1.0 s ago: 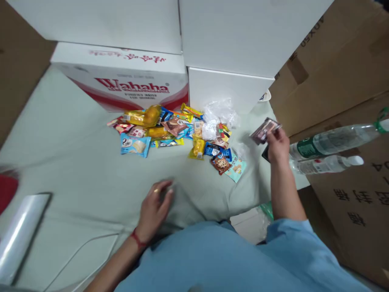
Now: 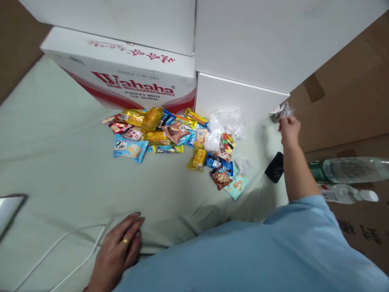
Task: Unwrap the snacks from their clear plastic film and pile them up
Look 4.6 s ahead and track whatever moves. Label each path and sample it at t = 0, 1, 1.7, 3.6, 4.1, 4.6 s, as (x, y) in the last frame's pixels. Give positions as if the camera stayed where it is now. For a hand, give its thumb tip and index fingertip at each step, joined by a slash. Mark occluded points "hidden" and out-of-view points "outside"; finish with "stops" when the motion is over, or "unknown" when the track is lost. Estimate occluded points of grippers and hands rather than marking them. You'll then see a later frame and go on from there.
dark snack packet in clear film: (280, 112) (280, 117) (262, 143) hidden (261, 128) (261, 128)
clear plastic film: (243, 164) (158, 203) (129, 239) (140, 217) (177, 197) (179, 185)
left hand: (138, 234)/(145, 221) (154, 209)/(160, 197) (141, 218)/(145, 219) (134, 226)/(125, 220) (156, 206)/(159, 203) (141, 215)/(151, 202)

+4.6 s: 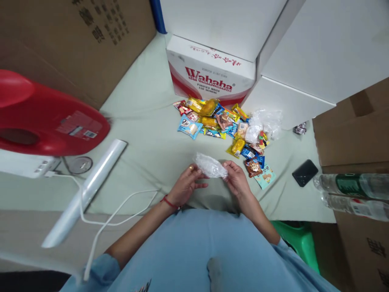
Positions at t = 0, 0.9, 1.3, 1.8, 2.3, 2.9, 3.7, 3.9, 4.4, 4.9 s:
clear plastic film: (211, 166) (210, 176) (211, 178) (213, 176) (215, 170) (220, 168) (220, 183) (216, 181) (227, 161) (223, 169)
left hand: (203, 170)/(203, 167) (206, 172)/(205, 177) (202, 173)/(200, 174) (211, 170)/(206, 170) (199, 162)/(198, 176) (209, 171)/(205, 171) (205, 189)/(206, 187) (199, 184)/(204, 188) (205, 166)/(205, 168) (218, 170)/(214, 169)
right hand: (223, 164)/(222, 167) (218, 173)/(218, 167) (223, 171)/(224, 173) (221, 171)/(221, 174) (232, 171)/(232, 175) (228, 174)/(229, 175) (227, 177)/(230, 184) (227, 183)/(230, 184) (220, 187)/(214, 182) (224, 188)/(221, 181)

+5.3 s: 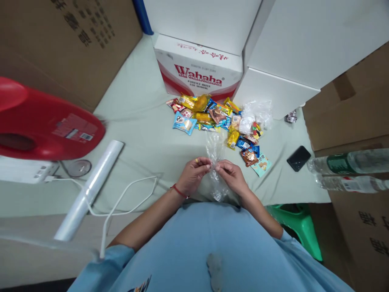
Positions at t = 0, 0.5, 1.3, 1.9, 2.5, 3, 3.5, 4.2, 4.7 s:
brown snack packet: (218, 114) (218, 114) (218, 114) (218, 114) (218, 114) (218, 114) (216, 115) (211, 167) (207, 169)
clear plastic film: (215, 166) (206, 167) (203, 170) (210, 169) (207, 173) (210, 170) stops
left hand: (212, 166)/(210, 163) (205, 162)/(202, 164) (210, 166)/(207, 167) (195, 167)/(192, 168) (172, 162)/(168, 161) (194, 166)/(196, 154) unknown
right hand: (215, 167)/(213, 171) (219, 164)/(215, 168) (211, 166)/(211, 170) (230, 159)/(229, 163) (225, 152)/(227, 159) (231, 154)/(231, 163) (219, 118)/(216, 110) (206, 164)/(204, 154) (210, 182)/(204, 168)

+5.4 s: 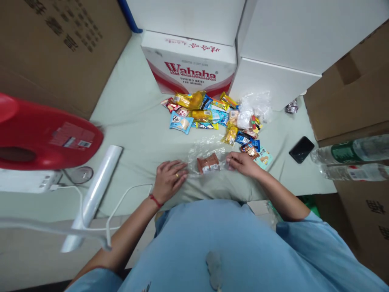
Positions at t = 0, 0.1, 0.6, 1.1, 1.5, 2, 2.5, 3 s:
brown snack packet: (208, 164) (208, 164) (208, 164) (208, 164) (205, 161) (206, 161) (208, 161) (198, 158)
clear plastic film: (208, 161) (206, 157) (203, 156) (203, 157) (204, 161) (207, 162) (213, 162) (196, 157)
left hand: (186, 175)/(189, 172) (181, 166)/(184, 169) (173, 157)/(180, 150) (193, 154)/(189, 150) (185, 154)/(187, 150) (194, 164)/(193, 166) (208, 170)/(213, 163) (196, 173)/(202, 161)
right hand: (226, 160)/(227, 164) (225, 156)/(227, 161) (214, 142)/(212, 131) (203, 141)/(199, 141) (206, 174)/(198, 172) (207, 179)/(199, 173) (228, 165)/(228, 159) (197, 155)/(198, 157)

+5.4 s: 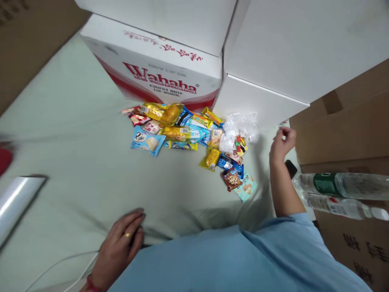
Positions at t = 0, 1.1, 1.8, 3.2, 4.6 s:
clear plastic film: (227, 142) (193, 198) (180, 192) (167, 200) (160, 198)
left hand: (141, 228)/(148, 217) (164, 193)/(166, 193) (163, 205)/(157, 204) (143, 205)/(147, 202) (138, 206)/(141, 200)

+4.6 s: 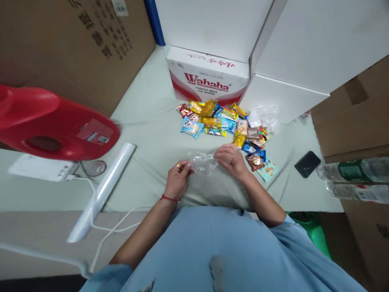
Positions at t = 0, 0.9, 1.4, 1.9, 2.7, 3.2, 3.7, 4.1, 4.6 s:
clear plastic film: (203, 162) (208, 170) (208, 163) (204, 158) (228, 161) (225, 166) (207, 169) (204, 171) (209, 167)
left hand: (192, 163)/(190, 164) (199, 156)/(198, 153) (186, 154)/(184, 159) (164, 162)/(171, 169) (225, 166)/(217, 162) (218, 158)/(213, 161) (178, 154)/(177, 157) (181, 154)/(180, 158) (178, 157)/(176, 159)
right hand: (216, 160)/(212, 159) (224, 172)/(219, 172) (232, 168)/(228, 167) (233, 167)/(234, 169) (236, 185)/(234, 185) (238, 177)/(241, 168) (233, 154)/(235, 157) (226, 172)/(222, 161) (231, 148)/(235, 156)

